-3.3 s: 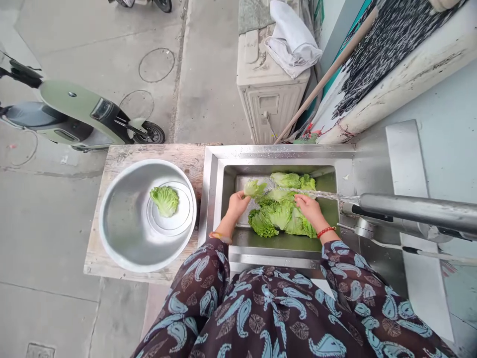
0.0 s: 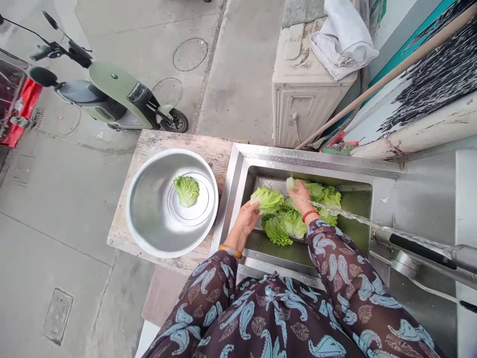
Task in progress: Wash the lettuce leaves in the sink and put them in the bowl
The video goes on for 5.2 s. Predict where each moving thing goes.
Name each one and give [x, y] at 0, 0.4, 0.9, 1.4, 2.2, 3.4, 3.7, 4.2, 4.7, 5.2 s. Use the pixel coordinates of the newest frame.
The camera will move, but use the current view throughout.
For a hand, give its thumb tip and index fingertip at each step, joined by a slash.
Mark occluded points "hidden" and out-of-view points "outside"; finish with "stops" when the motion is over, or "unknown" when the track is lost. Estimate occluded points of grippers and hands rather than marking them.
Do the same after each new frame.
bunch of broad lettuce leaves: [268, 200] [283, 193] [301, 195] [299, 205] [299, 201] [295, 208] [279, 209] [187, 182] [194, 189] [194, 189]
left hand: [261, 202]/[261, 200] [283, 195]/[281, 193] [302, 199]/[298, 196] [299, 213]/[299, 203] [301, 217]/[302, 209] [269, 230]/[272, 224] [292, 232]/[288, 225] [187, 204]/[186, 192] unknown
right hand: [287, 188]/[290, 182] [317, 208]/[315, 207] [311, 235]/[313, 243] [307, 224]/[303, 225] [319, 224]/[312, 215] [304, 216]/[304, 219] [282, 231]/[282, 221] [283, 231]/[282, 214] [306, 228]/[304, 225] [314, 225]/[313, 229]

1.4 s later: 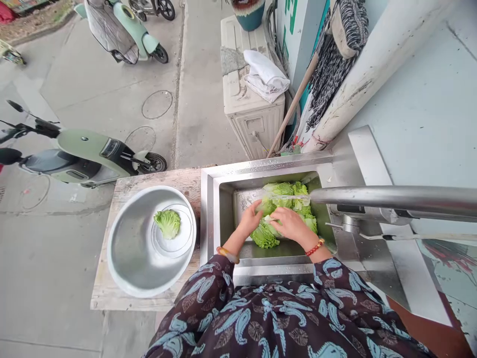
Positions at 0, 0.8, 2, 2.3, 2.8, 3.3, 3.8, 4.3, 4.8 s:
bunch of broad lettuce leaves: [268, 207] [267, 203] [269, 211] [253, 215] [163, 214] [174, 220] stops
left hand: [265, 212]/[264, 204] [267, 215]/[267, 209] [247, 236]/[249, 230] [263, 231]/[261, 226] [162, 230]/[161, 221] unknown
right hand: [273, 220]/[270, 221] [278, 215]/[275, 211] [275, 215]/[276, 217] [257, 233]/[257, 225] [250, 230]/[250, 217] [283, 225]/[282, 223] [286, 221]/[288, 224] [268, 208]/[266, 208] [267, 226]/[266, 221]

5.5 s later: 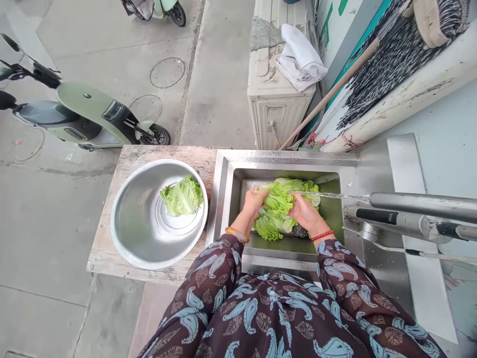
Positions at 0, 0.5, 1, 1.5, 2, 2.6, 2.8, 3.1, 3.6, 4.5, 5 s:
bunch of green lettuce leaves: [278, 198] [263, 197] [258, 205] [258, 205] [263, 200] [274, 199] [270, 199] [251, 201] [250, 205] [269, 196] [274, 197]
left hand: [272, 191]/[266, 193] [258, 194]/[252, 196] [251, 202]/[248, 203] [252, 204]/[249, 205] [257, 200]/[254, 199] [269, 206]/[270, 200] [272, 210]/[267, 203] [249, 206]/[246, 204] [247, 209]/[244, 205] [262, 199]/[259, 195] unknown
right hand: [292, 194]/[285, 197] [288, 194]/[286, 195] [279, 224]/[278, 218] [291, 202]/[290, 205] [284, 190]/[286, 184] [274, 201]/[278, 196] [272, 200]/[274, 196] [276, 212]/[279, 207] [283, 209]/[282, 206] [282, 194]/[280, 192] [290, 197]/[278, 195]

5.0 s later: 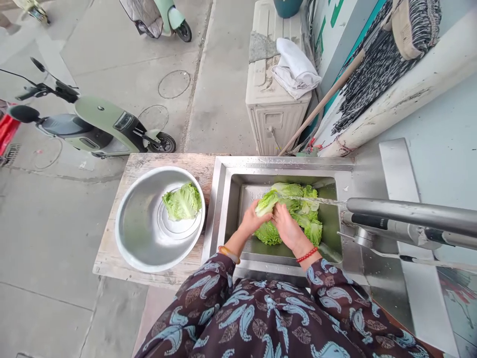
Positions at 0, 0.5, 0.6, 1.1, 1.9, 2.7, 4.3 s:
bunch of green lettuce leaves: [268, 203] [296, 200] [303, 201] [281, 197] [272, 219] [182, 204] [182, 204]
large ruffled lettuce leaf: hidden hidden hidden hidden hidden [289, 193] [284, 207]
right hand: [284, 203]/[273, 201] [313, 207]/[307, 205] [315, 210]/[309, 208] [318, 214]/[314, 211] [302, 221]/[301, 217] [288, 199]/[288, 193] [289, 214]/[291, 199]

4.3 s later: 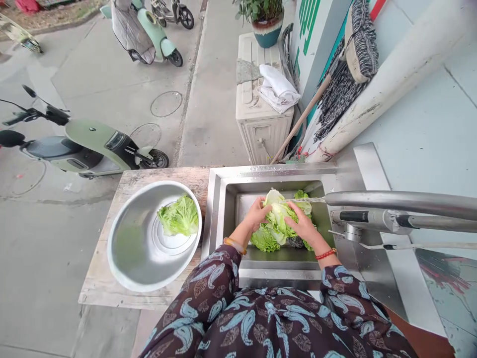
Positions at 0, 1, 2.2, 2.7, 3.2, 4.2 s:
large ruffled lettuce leaf: [278, 211] [273, 217] [280, 215] [289, 206] [283, 208] [280, 217]
left hand: [274, 206]/[269, 202] [275, 211]/[271, 205] [278, 217]/[274, 213] [291, 207]/[285, 200] [282, 219]/[282, 203] [289, 233]/[277, 212]
right hand: [283, 217]/[284, 203] [277, 234]/[269, 215] [286, 221]/[279, 208] [287, 214]/[291, 200] [301, 218]/[291, 216] unknown

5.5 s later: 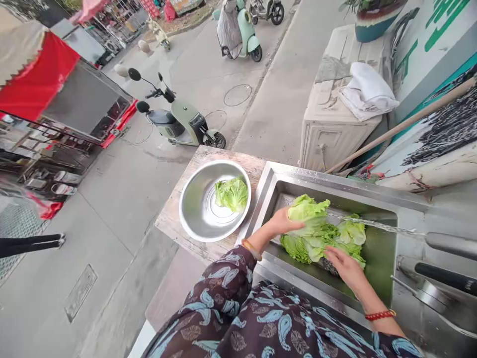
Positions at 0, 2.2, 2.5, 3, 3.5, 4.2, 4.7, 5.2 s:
large ruffled lettuce leaf: [309, 213] [214, 199] stops
bunch of pale lettuce leaves: hidden [334, 220] [327, 213] [325, 222] [324, 216] [322, 213] [327, 215] [320, 213]
left hand: [306, 228]/[301, 217] [303, 213]/[300, 211] [326, 216]/[324, 214] [326, 212]/[326, 218] [322, 211]/[320, 215] [318, 204]/[320, 209] [326, 212]/[321, 214] [325, 220]/[319, 215]
right hand: [328, 254]/[324, 248] [336, 225]/[331, 223] [336, 230]/[331, 222] [324, 238]/[324, 221] [345, 220]/[342, 212] [332, 219]/[338, 210] [343, 220]/[335, 222] [330, 219]/[325, 227]

